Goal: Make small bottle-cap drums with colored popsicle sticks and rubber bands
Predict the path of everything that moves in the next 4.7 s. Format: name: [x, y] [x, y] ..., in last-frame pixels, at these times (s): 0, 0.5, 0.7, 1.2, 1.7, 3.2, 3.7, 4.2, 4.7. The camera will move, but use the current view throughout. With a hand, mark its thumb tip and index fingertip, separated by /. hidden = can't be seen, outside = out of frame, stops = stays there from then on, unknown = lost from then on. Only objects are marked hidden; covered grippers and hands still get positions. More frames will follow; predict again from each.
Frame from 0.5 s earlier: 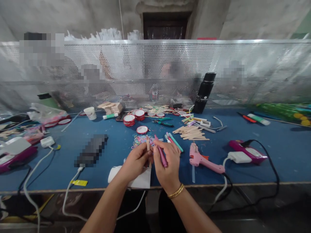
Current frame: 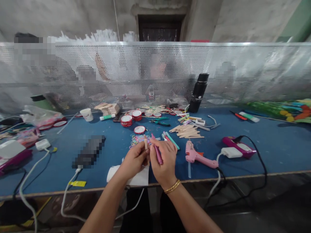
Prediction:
pink marker: [157, 150] [158, 153] [157, 152] [156, 154] [153, 155] [157, 148] stops

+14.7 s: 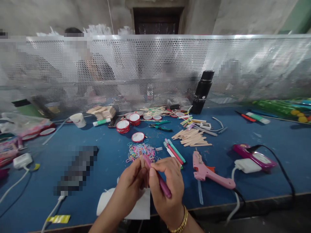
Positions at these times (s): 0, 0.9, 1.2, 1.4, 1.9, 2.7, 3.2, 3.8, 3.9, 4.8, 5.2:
pink marker: [158, 177] [166, 173] [168, 153] [167, 152] [161, 155] [157, 156] [157, 154] stops
left hand: [148, 165]/[148, 175] [147, 164]/[147, 175] [145, 165]/[147, 173] [144, 165]/[146, 170] [144, 165]/[147, 170] [145, 167]/[147, 171] [145, 167]/[148, 171] [146, 167]/[149, 168] stops
right hand: [155, 169]/[151, 171] [162, 163]/[158, 164] [175, 152]/[171, 145] [175, 154]/[171, 152] [170, 155]/[167, 154] [163, 157]/[164, 158] [164, 154]/[166, 153] [150, 143]/[152, 137] [150, 142]/[151, 136] [172, 156]/[175, 155] [182, 155]/[184, 158]

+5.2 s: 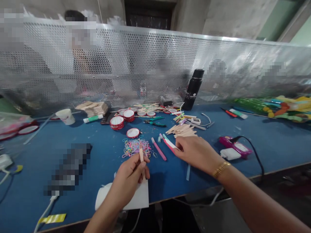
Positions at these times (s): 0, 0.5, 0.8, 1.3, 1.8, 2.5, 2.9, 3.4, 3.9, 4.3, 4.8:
white marker with green end: [169, 146] [157, 163] [155, 150] [156, 155] [158, 158] [156, 158] [158, 157] stops
left hand: [146, 160]/[148, 162] [146, 159]/[146, 168] [147, 159]/[148, 171] stops
right hand: [177, 148]/[178, 150] [157, 171]/[154, 165] [167, 162]/[158, 157] [157, 165]/[153, 160] [157, 165]/[154, 166] [155, 165]/[152, 165] [156, 164]/[154, 164] [154, 166]/[152, 165] [157, 164]/[154, 163] stops

